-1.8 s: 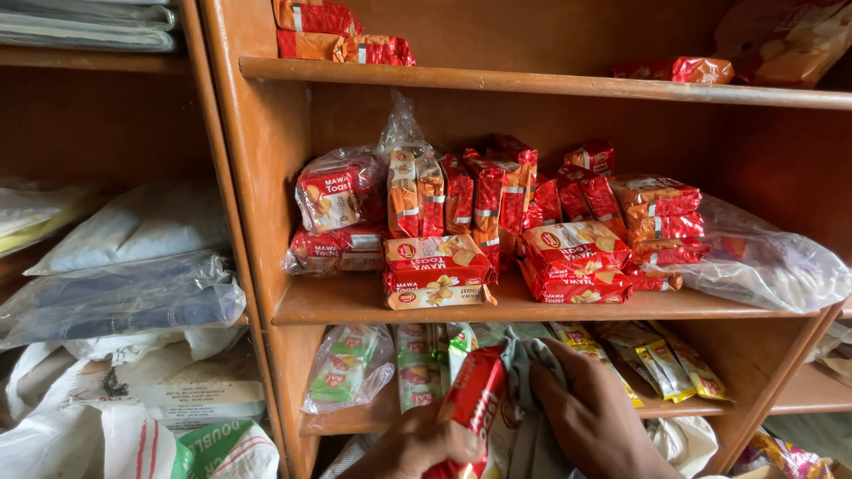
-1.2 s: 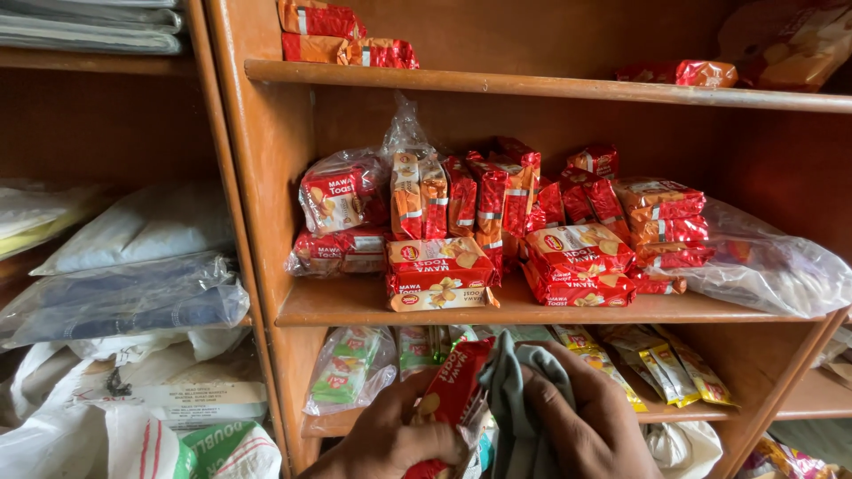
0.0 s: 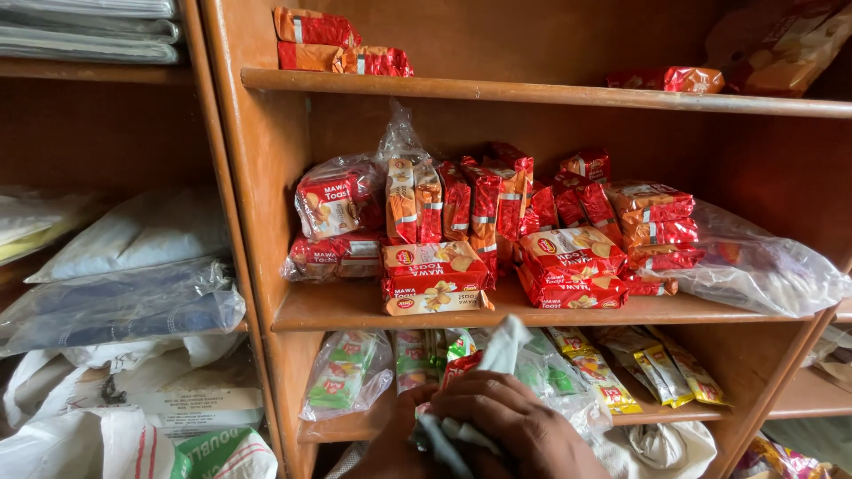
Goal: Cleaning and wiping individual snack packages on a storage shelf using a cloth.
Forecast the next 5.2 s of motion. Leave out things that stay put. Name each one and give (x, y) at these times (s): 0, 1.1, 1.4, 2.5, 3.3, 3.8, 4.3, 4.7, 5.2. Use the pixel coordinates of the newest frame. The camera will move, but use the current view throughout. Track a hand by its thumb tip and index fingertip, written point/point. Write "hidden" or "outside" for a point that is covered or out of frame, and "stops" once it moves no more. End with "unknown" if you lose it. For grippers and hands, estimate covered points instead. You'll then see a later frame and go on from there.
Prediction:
grey-green cloth: (477, 399) (495, 397) (523, 397) (519, 381) (517, 381) (514, 390) (521, 395) (527, 404) (537, 399)
red and orange Mawa Toast packet: (455, 379) (459, 418) (454, 397) (479, 174) (385, 27) (403, 30) (393, 34) stops
red and orange Mawa Toast packet: (434, 265) (434, 265) (434, 265) (434, 265) (434, 265) (434, 265) (434, 265) (453, 261) (530, 329)
left hand: (452, 455)/(442, 399) (438, 391)/(458, 400) (412, 375)/(448, 367) (489, 233)/(469, 148) (379, 26)/(338, 1) (421, 76)/(418, 27) (458, 256)/(452, 218) (422, 291)/(434, 242) (481, 353)/(502, 306)
right hand: (456, 454)/(434, 413) (508, 398)/(485, 359) (514, 393)/(499, 362) (530, 341)/(530, 310) (502, 371)/(505, 343) (505, 381)/(502, 355) (517, 371)/(512, 347) (521, 370)/(514, 353) (580, 316)/(543, 323)

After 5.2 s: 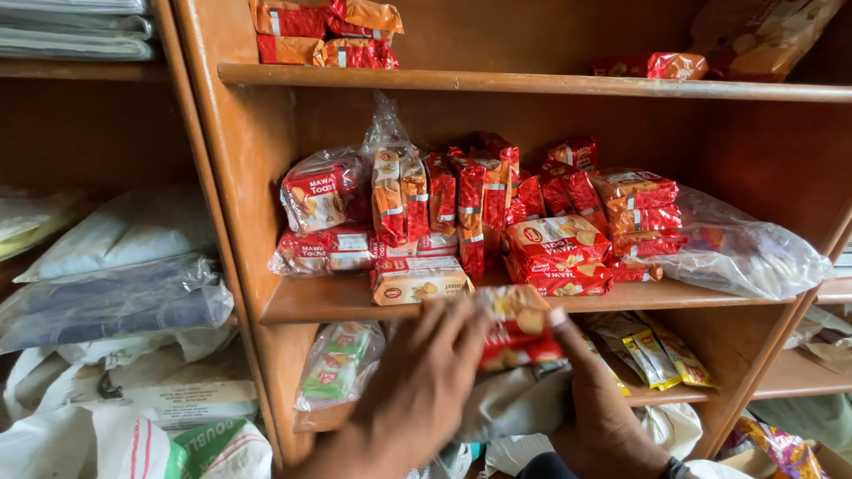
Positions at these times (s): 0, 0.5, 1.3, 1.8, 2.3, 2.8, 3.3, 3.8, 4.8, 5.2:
grey-green cloth: (513, 402) (533, 439) (404, 393) (447, 363) (429, 378) (466, 365) (495, 260) (437, 233) (414, 273) (449, 257)
red and orange Mawa Toast packet: (506, 329) (455, 409) (397, 354) (439, 420) (414, 406) (408, 370) (441, 308) (365, 213) (364, 223) (418, 320)
left hand: (455, 355)/(475, 306) (439, 408)/(438, 381) (365, 348)/(432, 355) (426, 414)/(432, 370) (381, 369)/(415, 356) (378, 322)/(423, 317) (408, 262)/(395, 231) (347, 198)/(357, 172) (343, 207)/(416, 218) (389, 242)/(470, 253)
right hand: (556, 315)/(520, 322) (495, 367)/(465, 355) (413, 458)/(386, 422) (455, 395)/(451, 348) (424, 448)/(408, 398) (461, 385)/(454, 340) (484, 278)/(482, 234) (436, 247)/(431, 181) (414, 278)/(396, 228) (438, 255)/(426, 203)

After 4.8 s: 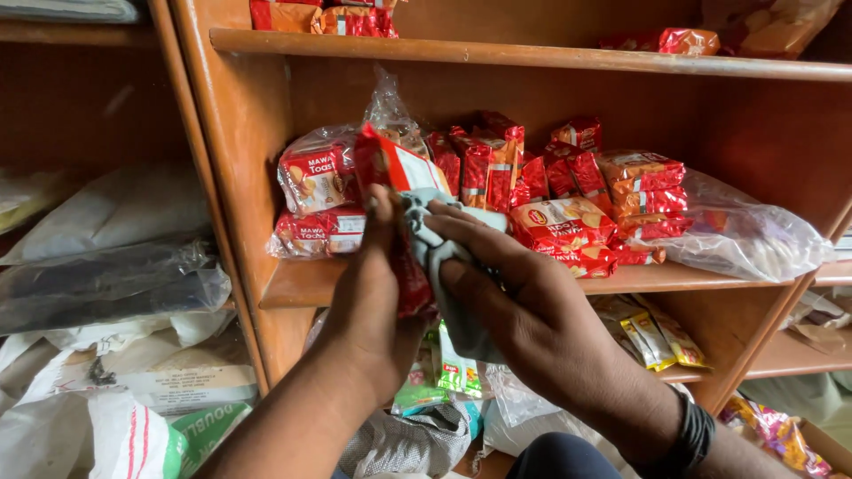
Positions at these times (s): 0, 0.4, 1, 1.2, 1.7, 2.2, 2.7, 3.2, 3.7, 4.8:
grey-green cloth: (453, 266) (492, 250) (544, 247) (555, 235) (574, 238) (557, 242) (562, 254) (561, 262) (579, 258) (547, 317)
red and orange Mawa Toast packet: (403, 213) (464, 316) (493, 299) (491, 287) (502, 279) (489, 274) (488, 269) (485, 268) (482, 253) (425, 214)
left hand: (376, 196)/(447, 207) (429, 234)/(504, 244) (518, 373)/(512, 254) (522, 350)/(519, 242) (521, 331)/(528, 260) (520, 334)/(525, 257) (512, 320)/(516, 255) (515, 325)/(517, 250) (505, 316)/(507, 232) (405, 208)/(430, 198)
right hand: (455, 272)/(431, 218) (482, 248)/(466, 192) (544, 199)/(522, 178) (566, 182)/(540, 167) (581, 181)/(564, 172) (563, 185)/(546, 184) (566, 184)/(546, 190) (562, 194)/(550, 198) (576, 190)/(571, 179) (512, 247)/(505, 232)

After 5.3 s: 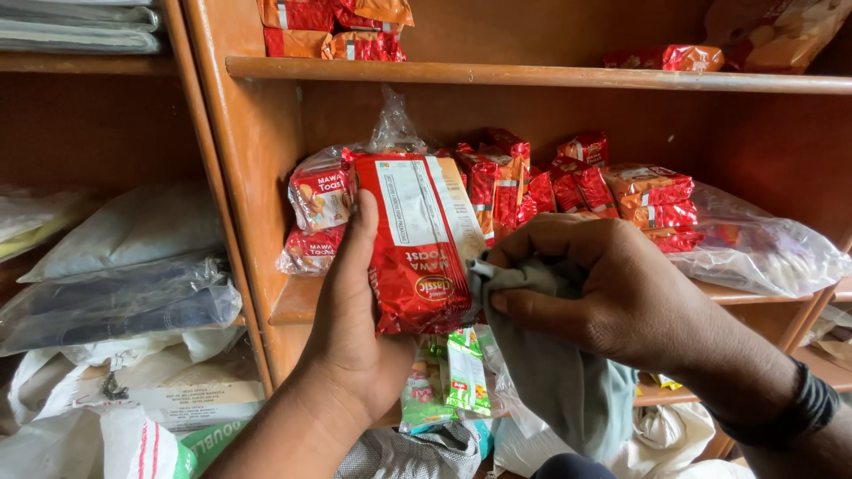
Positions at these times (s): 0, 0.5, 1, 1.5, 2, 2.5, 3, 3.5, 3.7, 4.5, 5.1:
grey-green cloth: (559, 353) (506, 361) (550, 326) (553, 333) (584, 325) (485, 363) (556, 335) (557, 321) (561, 322) (623, 211) (456, 309)
red and orange Mawa Toast packet: (418, 242) (417, 249) (500, 306) (464, 286) (509, 300) (414, 304) (479, 329) (483, 326) (478, 312) (492, 332) (426, 300)
left hand: (353, 202)/(415, 189) (362, 220)/(432, 232) (495, 264)/(511, 233) (426, 254)/(448, 253) (454, 277)/(505, 293) (378, 248)/(464, 269) (467, 255)/(523, 276) (465, 253)/(525, 265) (436, 238)/(503, 232) (446, 252)/(512, 272) (394, 241)/(454, 256)
right hand: (505, 309)/(494, 271) (462, 339)/(454, 281) (527, 238)/(528, 208) (510, 258)/(501, 250) (538, 255)/(525, 258) (462, 331)/(432, 286) (528, 247)/(517, 216) (536, 232)/(525, 206) (538, 239)/(532, 205) (653, 132)/(684, 110) (465, 351)/(432, 260)

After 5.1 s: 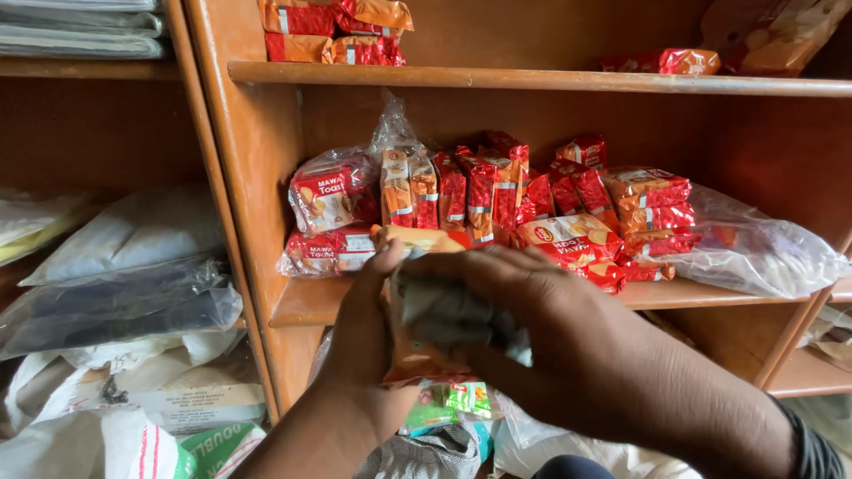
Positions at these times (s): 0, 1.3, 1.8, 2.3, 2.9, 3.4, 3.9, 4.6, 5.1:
grey-green cloth: (453, 313) (472, 297) (548, 266) (465, 337) (546, 203) (475, 254) (471, 297) (511, 277) (579, 217)
red and orange Mawa Toast packet: (423, 303) (469, 335) (487, 335) (389, 275) (507, 328) (489, 329) (427, 254) (447, 280) (505, 317)
left hand: (391, 244)/(451, 260) (417, 245)/(476, 270) (482, 283)/(500, 288) (347, 229)/(390, 234) (484, 254)/(516, 251) (408, 224)/(488, 238) (389, 208)/(448, 224) (420, 229)/(447, 232) (457, 250)/(498, 262)
right hand: (461, 355)/(428, 263) (472, 325)/(448, 254) (540, 255)/(526, 240) (473, 368)/(421, 313) (529, 244)/(549, 161) (485, 291)/(467, 221) (484, 334)/(459, 269) (513, 299)/(494, 245) (568, 231)/(554, 179)

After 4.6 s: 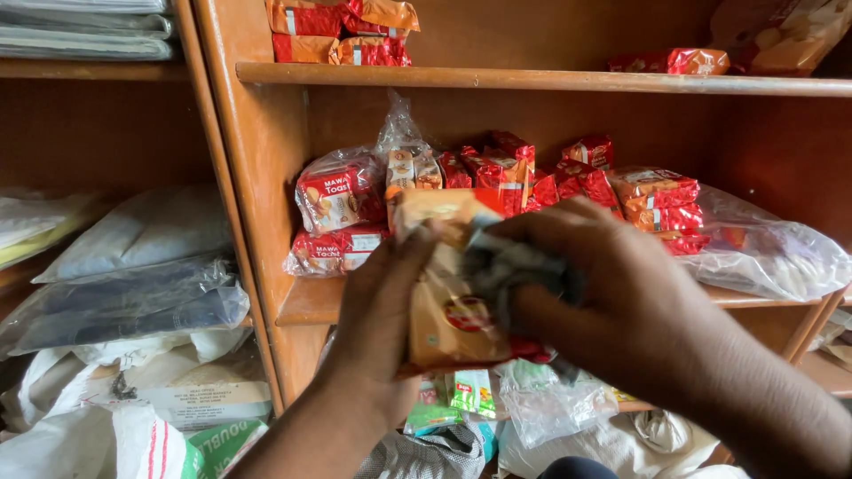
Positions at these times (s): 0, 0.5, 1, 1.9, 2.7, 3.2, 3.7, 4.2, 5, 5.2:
grey-green cloth: (516, 277) (586, 217) (501, 300) (482, 295) (522, 273) (501, 267) (554, 220) (478, 308) (470, 332) (507, 304)
red and orange Mawa Toast packet: (453, 279) (510, 316) (430, 259) (437, 235) (464, 282) (444, 267) (507, 289) (441, 240) (433, 244) (476, 291)
left hand: (426, 228)/(453, 231) (463, 249)/(504, 261) (393, 213)/(448, 223) (401, 218)/(452, 260) (446, 232)/(460, 238) (435, 233)/(426, 228) (486, 244)/(505, 232) (389, 206)/(484, 256) (381, 206)/(461, 274) (412, 215)/(506, 265)
right hand: (519, 299)/(500, 245) (574, 231)/(561, 178) (507, 332)/(471, 278) (490, 338)/(452, 271) (535, 293)/(500, 238) (520, 302)/(486, 250) (551, 231)/(542, 172) (503, 343)/(466, 282) (505, 369)/(454, 308) (532, 343)/(483, 282)

